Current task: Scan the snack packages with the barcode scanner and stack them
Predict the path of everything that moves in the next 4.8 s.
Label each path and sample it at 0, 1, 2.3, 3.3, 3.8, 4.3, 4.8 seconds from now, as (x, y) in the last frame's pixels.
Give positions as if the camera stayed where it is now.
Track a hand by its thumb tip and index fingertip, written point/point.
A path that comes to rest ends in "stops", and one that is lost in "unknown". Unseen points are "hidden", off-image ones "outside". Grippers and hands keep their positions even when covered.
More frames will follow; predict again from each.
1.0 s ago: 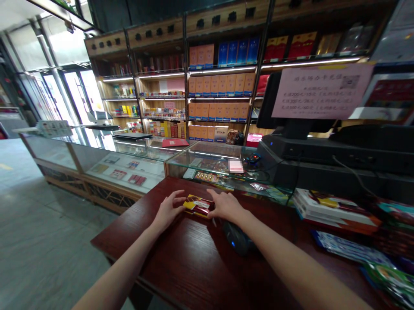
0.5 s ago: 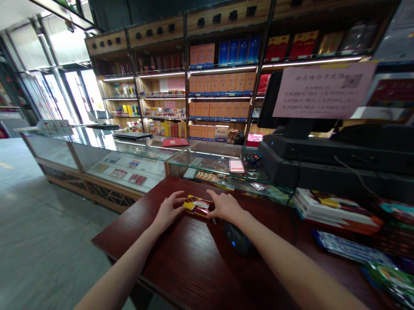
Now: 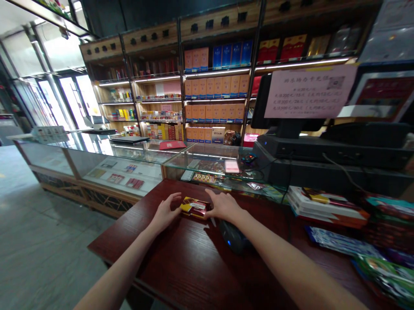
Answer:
yellow and maroon snack box: (195, 207) (184, 206) stops
yellow and maroon snack box: (327, 197) hidden (345, 195) (337, 202) (284, 197) (255, 193) (250, 201)
left hand: (181, 208)/(181, 195) (252, 192)/(256, 187) (320, 204)/(317, 187) (302, 207)/(304, 192) (263, 203)/(259, 188) (237, 191)/(233, 188) (232, 206)/(237, 185)
right hand: (204, 216)/(207, 189) (302, 199)/(295, 183) (355, 210)/(341, 184) (350, 220)/(330, 183) (294, 215)/(293, 184) (265, 200)/(267, 192) (262, 197)/(259, 201)

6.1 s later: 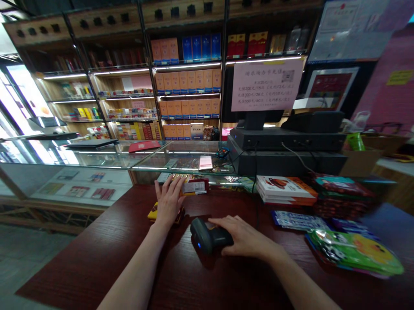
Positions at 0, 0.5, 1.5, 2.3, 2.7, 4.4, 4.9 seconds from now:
yellow and maroon snack box: (192, 187) (191, 186) (191, 187) (194, 187) (208, 197) (174, 196) (171, 208)
black barcode scanner: (210, 237) (212, 228) (217, 217) (211, 233) (215, 231) stops
left hand: (182, 195)/(185, 177) (179, 195)/(182, 178) (178, 195)/(181, 178) (183, 195)/(185, 178) (197, 199)/(201, 184) (147, 201)/(152, 192) (140, 214)/(148, 205)
right hand: (224, 255)/(208, 221) (224, 239)/(210, 211) (226, 230)/(218, 198) (221, 226)/(216, 201) (234, 194)/(229, 193) (177, 211)/(180, 185) (173, 221)/(174, 193)

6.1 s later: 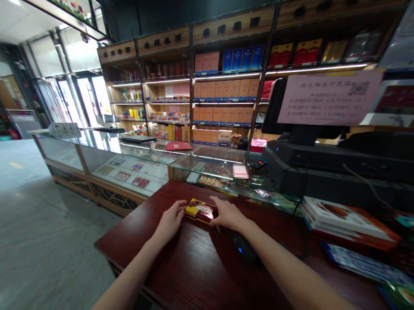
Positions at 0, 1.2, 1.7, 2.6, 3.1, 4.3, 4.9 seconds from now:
white and orange Dove chocolate box: (347, 218) (347, 218) (347, 218) (346, 216) (340, 218) (295, 210) (275, 209)
left hand: (184, 211)/(187, 204) (226, 203)/(228, 198) (264, 208)/(268, 203) (330, 218)/(322, 208) (325, 220)/(316, 209) (280, 220)/(268, 196) (260, 219)/(251, 195)
right hand: (211, 225)/(211, 197) (265, 216)/(260, 199) (321, 226)/(313, 207) (372, 236)/(366, 220) (384, 240)/(378, 224) (325, 235)/(322, 216) (302, 227)/(296, 215)

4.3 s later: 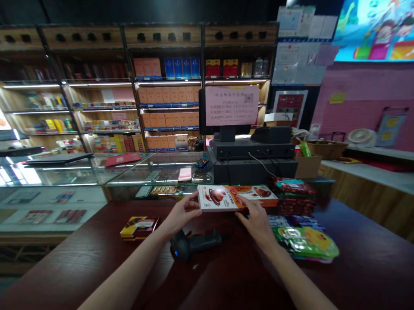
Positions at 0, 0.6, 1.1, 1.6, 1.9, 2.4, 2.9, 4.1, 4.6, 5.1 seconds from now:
black barcode scanner: (192, 245) (192, 245) (192, 245) (192, 245) (192, 245) (192, 249) (199, 242) (207, 236) (198, 252) (200, 252)
white and orange Dove chocolate box: (221, 198) (207, 202) (198, 204) (186, 205) (183, 204) stops
left hand: (203, 212)/(199, 193) (190, 216)/(184, 196) (178, 210)/(179, 198) (173, 207)/(174, 202) (172, 207)/(172, 203) (170, 208)/(170, 203) stops
right hand: (240, 211)/(238, 196) (226, 210)/(223, 201) (214, 212)/(212, 203) (212, 212)/(209, 199) (214, 219)/(210, 206) (197, 254)/(188, 229) (203, 248)/(192, 221) (210, 243)/(202, 212) (205, 261)/(193, 230) (210, 229)/(205, 212)

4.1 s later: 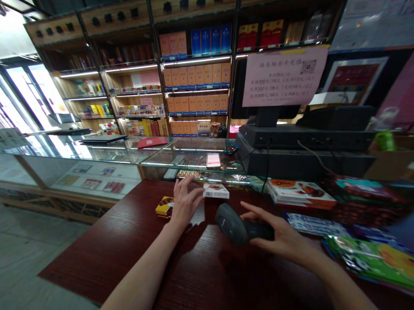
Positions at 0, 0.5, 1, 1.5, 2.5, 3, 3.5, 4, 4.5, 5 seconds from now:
black barcode scanner: (239, 227) (229, 241) stops
white and orange Dove chocolate box: (215, 190) (213, 190) (212, 189) (226, 202) (226, 199) (224, 196) (213, 186) (193, 183) (187, 189) (185, 189)
left hand: (202, 195)/(204, 190) (201, 195)/(203, 187) (200, 194)/(204, 187) (207, 199)/(212, 195) (211, 202)/(205, 184) (210, 211)/(202, 184) (196, 198)/(193, 173) (174, 194)/(183, 173) (168, 196)/(181, 181) (168, 197)/(179, 184)
right hand: (251, 239)/(240, 204) (241, 254)/(227, 219) (249, 223)/(241, 204) (257, 212)/(253, 197) (253, 213)/(250, 198) (253, 208)/(251, 194) (239, 199)/(236, 184) (209, 192)/(207, 182) (200, 185)/(198, 190) (197, 187)/(195, 191)

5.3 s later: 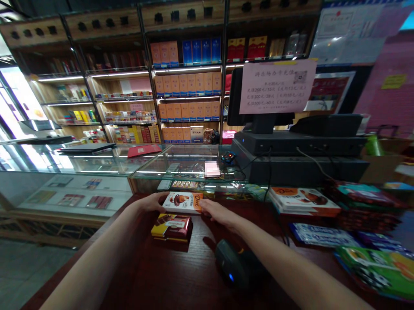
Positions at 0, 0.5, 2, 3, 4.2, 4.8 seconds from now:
white and orange Dove chocolate box: (303, 199) (303, 199) (305, 199) (304, 204) (241, 198) (241, 207)
right hand: (198, 201)/(196, 205) (215, 201)/(210, 199) (332, 218)/(322, 202) (339, 221)/(333, 203) (270, 216)/(266, 194) (271, 216)/(266, 200)

